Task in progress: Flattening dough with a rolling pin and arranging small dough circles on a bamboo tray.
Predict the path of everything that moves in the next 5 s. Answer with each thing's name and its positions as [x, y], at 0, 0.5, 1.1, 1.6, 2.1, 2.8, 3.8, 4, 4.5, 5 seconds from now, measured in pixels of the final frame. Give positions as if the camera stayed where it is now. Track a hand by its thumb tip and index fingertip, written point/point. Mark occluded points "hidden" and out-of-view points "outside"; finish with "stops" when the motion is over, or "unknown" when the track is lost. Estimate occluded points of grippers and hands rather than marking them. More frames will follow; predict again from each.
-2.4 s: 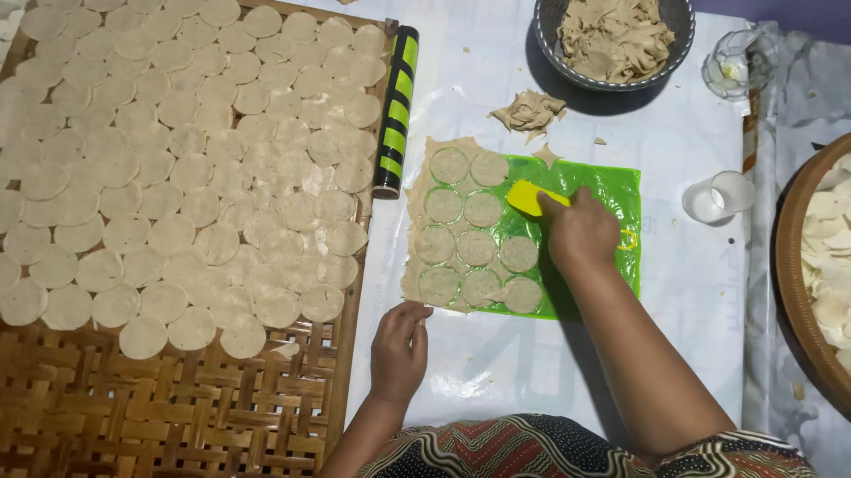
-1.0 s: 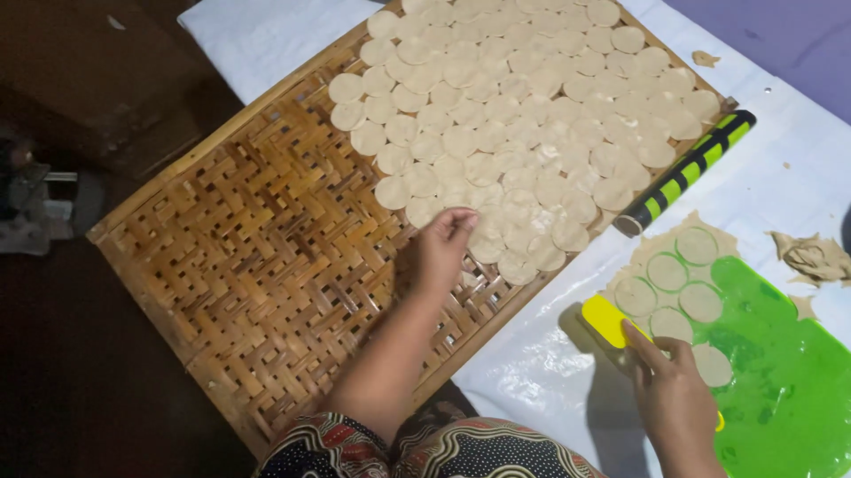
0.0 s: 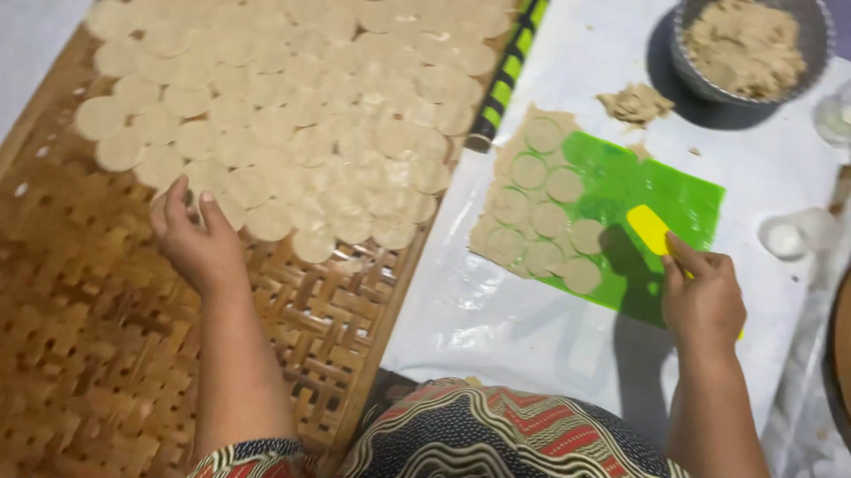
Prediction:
yellow spatula: [664, 247] [632, 257] [555, 274] [515, 287] [525, 293] [562, 273] [597, 213] [546, 259] [521, 278] [535, 277]
small dough circle: [219, 213] [150, 206] stops
small dough circle: [588, 236] [588, 236] [506, 258] [380, 241] [117, 204] [132, 167] stops
small dough circle: [565, 185] [565, 185] [565, 185] [565, 185] [565, 185] [565, 185] [573, 180] [498, 238] [401, 269] [250, 262]
left hand: [205, 197]/[179, 180] [443, 241]/[445, 221] [465, 239]/[490, 245] [399, 237]/[391, 221] [137, 207]/[113, 181] [90, 212]/[21, 177] [467, 252]/[464, 231] [447, 238]/[479, 249] [412, 255]/[410, 251] [235, 257]/[232, 251]
right hand: [667, 260]/[672, 240] [636, 267]/[628, 254] [565, 291]/[558, 266] [528, 306]/[513, 284] [541, 311]/[527, 287] [572, 292]/[567, 267] [598, 227]/[604, 206] [550, 276]/[543, 249] [534, 297]/[519, 275] [550, 299]/[538, 273]

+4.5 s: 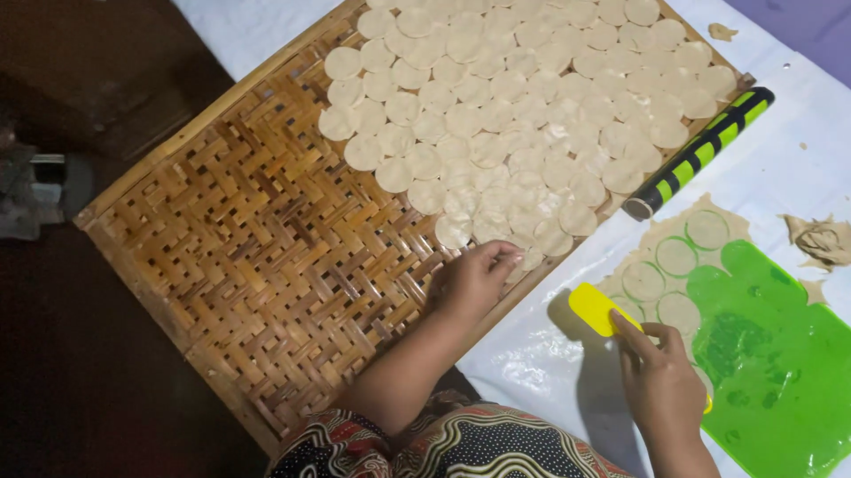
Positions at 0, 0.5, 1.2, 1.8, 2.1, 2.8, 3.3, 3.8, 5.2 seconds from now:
yellow spatula: [614, 323] [627, 328] [738, 406] [675, 365] [741, 353] [745, 284] [772, 271] [714, 243] [635, 281]
small dough circle: [509, 264] [387, 206] [400, 189] stops
long ragged dough trimming: [648, 248] [648, 248] [648, 248] [648, 248] [648, 248] [648, 248] [648, 248] [648, 248] [619, 247]
small dough scrap: hidden hidden hidden hidden hidden [800, 241] [840, 232] stops
left hand: [520, 258]/[517, 254] [374, 199]/[373, 194] [486, 220]/[487, 195] [559, 304]/[574, 285] [560, 304]/[573, 285] [560, 304]/[571, 285] [557, 306]/[569, 286] [558, 308]/[568, 287] [535, 286]/[544, 256]
right hand: [619, 346]/[614, 318] [635, 355]/[632, 326] [741, 420]/[739, 403] [685, 382]/[682, 360] [742, 370]/[745, 348] [751, 304]/[754, 288] [776, 287]/[779, 269] [717, 261]/[724, 243] [643, 298]/[623, 278]

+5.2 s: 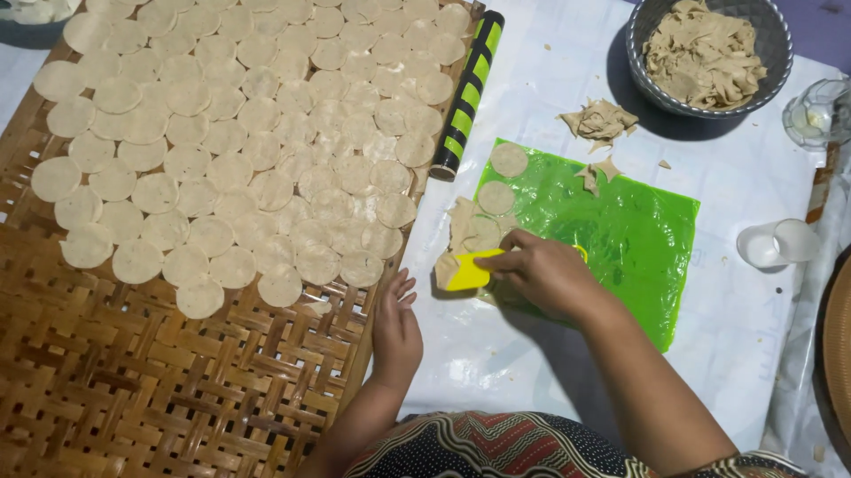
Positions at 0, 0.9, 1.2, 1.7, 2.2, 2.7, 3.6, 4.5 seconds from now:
yellow spatula: [489, 264] [505, 347] [521, 344] [538, 312] [537, 327] [564, 302] [626, 278] [626, 278]
long ragged dough trimming: [456, 246] [464, 259] [447, 286] [445, 314] [489, 308] [485, 255] [539, 181] [568, 152]
left hand: [411, 306]/[408, 273] [461, 232]/[459, 224] [431, 284]/[430, 277] [442, 314]/[440, 302] [481, 303]/[479, 285] [476, 245]/[469, 235] [463, 250]/[463, 224] [447, 268]/[447, 252]
right hand: [503, 276]/[480, 265] [522, 360]/[500, 344] [539, 359]/[512, 338] [552, 326]/[533, 309] [549, 340]/[534, 324] [582, 319]/[566, 299] [539, 193]/[544, 175] [528, 232]/[527, 226]

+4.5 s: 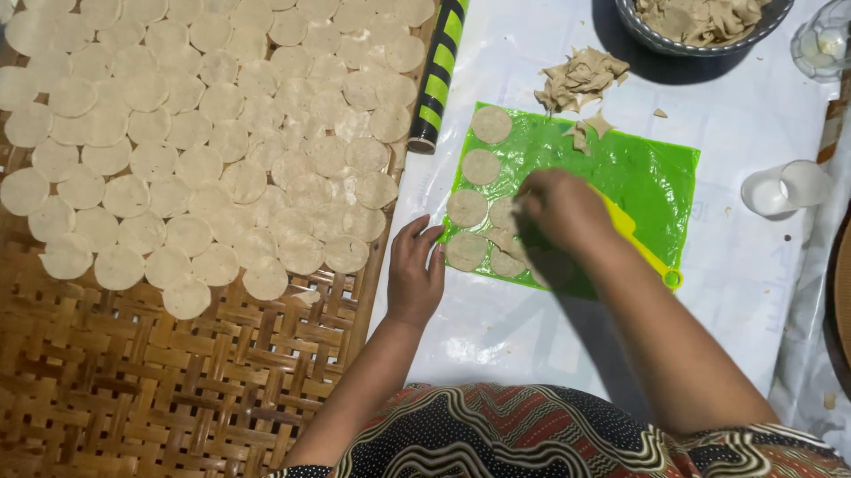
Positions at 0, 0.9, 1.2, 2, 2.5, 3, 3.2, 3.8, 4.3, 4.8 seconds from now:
yellow spatula: [633, 239] [607, 227] [640, 278] [598, 290] [548, 320] [530, 321] [533, 316] [577, 262] [571, 254] [527, 296]
small dough circle: [552, 268] [552, 268] [552, 268] [553, 280] [487, 313] [350, 315] [334, 307] [367, 363] stops
small dough circle: [504, 214] [504, 214] [504, 214] [504, 214] [504, 214] [504, 214] [504, 214] [504, 214] [520, 228] [468, 267]
left hand: [441, 246]/[440, 229] [437, 245]/[441, 227] [435, 244]/[439, 227] [423, 242]/[429, 225] [468, 291]/[480, 293] [352, 293]/[348, 286] [327, 290]/[324, 283] [308, 289]/[298, 272] [408, 286]/[406, 268] [452, 252]/[467, 249]
right hand: [525, 201]/[523, 194] [617, 245]/[614, 219] [632, 299]/[635, 275] [609, 309]/[596, 291] [570, 338]/[550, 318] [554, 342]/[531, 320] [557, 338]/[536, 317] [594, 278]/[574, 262] [585, 268]/[562, 253] [547, 307]/[523, 289]

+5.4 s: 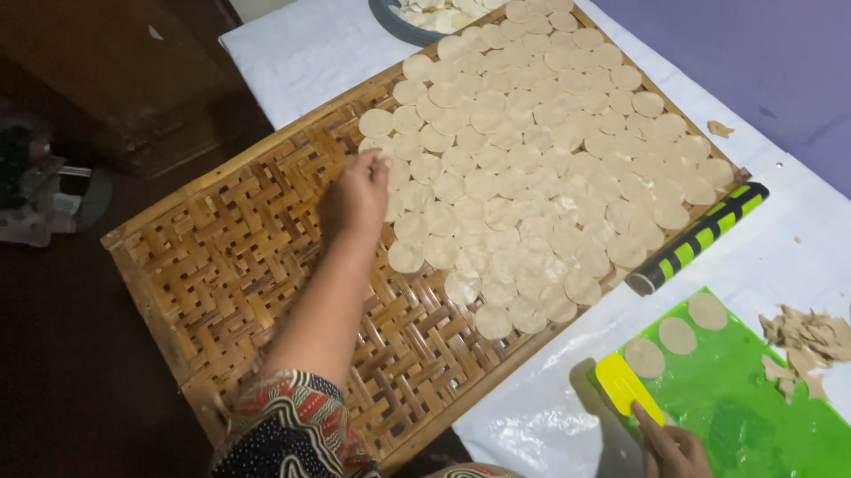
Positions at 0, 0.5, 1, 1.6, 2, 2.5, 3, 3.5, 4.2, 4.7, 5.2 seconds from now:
yellow spatula: [637, 402] [676, 433] [720, 468] [739, 433] [741, 417] [668, 417] [666, 423] [682, 451] [770, 442] [777, 405] [659, 417]
small dough circle: [387, 166] [377, 113] [374, 122] stops
small dough circle: [677, 335] [677, 335] [677, 335] [677, 335] [722, 369] [625, 368] [378, 179] [343, 140] stops
small dough circle: [707, 311] [707, 311] [707, 311] [707, 311] [707, 311] [707, 311] [707, 311] [707, 311] [707, 311] [785, 367] [618, 376]
left hand: [388, 161]/[380, 154] [379, 111]/[376, 104] [361, 110]/[351, 87] [524, 269]/[523, 224] [589, 363]/[594, 323] [597, 343]/[610, 351] [377, 182]/[377, 176] [334, 128]/[331, 125] [416, 185]/[390, 144] [574, 339]/[566, 287] [586, 336]/[607, 356]

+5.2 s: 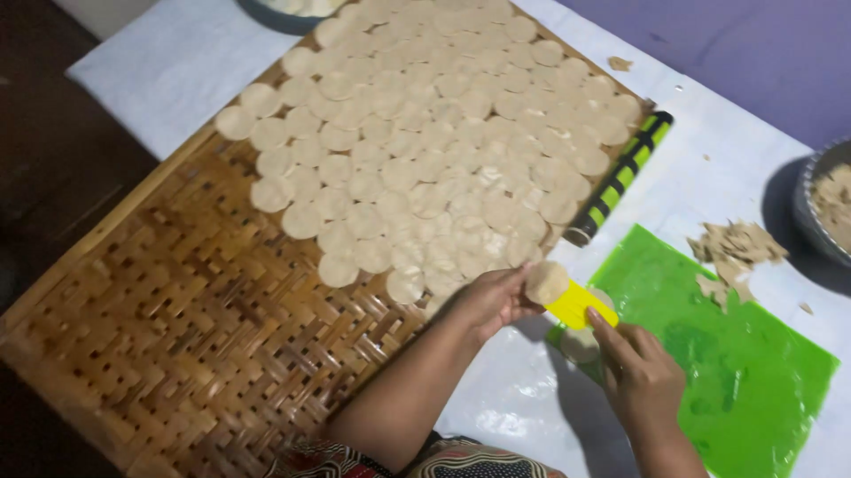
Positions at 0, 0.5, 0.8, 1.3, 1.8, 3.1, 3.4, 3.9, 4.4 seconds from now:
yellow spatula: [592, 313] [593, 311] [608, 331] [689, 337] [651, 347] [593, 346] [596, 355] [620, 360] [692, 400]
small dough circle: [545, 281] [307, 161] [296, 114] [300, 113] stops
small dough circle: [600, 300] [600, 300] [600, 300] [600, 300] [600, 300] [290, 191] [277, 164] [255, 161] [270, 145]
left hand: [523, 263]/[545, 277] [314, 155]/[310, 148] [281, 105]/[276, 100] [315, 120]/[275, 80] [511, 291]/[502, 249] [288, 192]/[289, 182] [268, 157]/[268, 151] [234, 154]/[226, 131] [391, 211]/[384, 182]
right hand: [599, 343]/[588, 315] [605, 343]/[600, 313] [621, 364]/[616, 335] [691, 364]/[695, 349] [661, 368]/[655, 349] [609, 381]/[599, 348] [611, 388]/[600, 356] [631, 395]/[626, 362] [696, 427]/[696, 407]

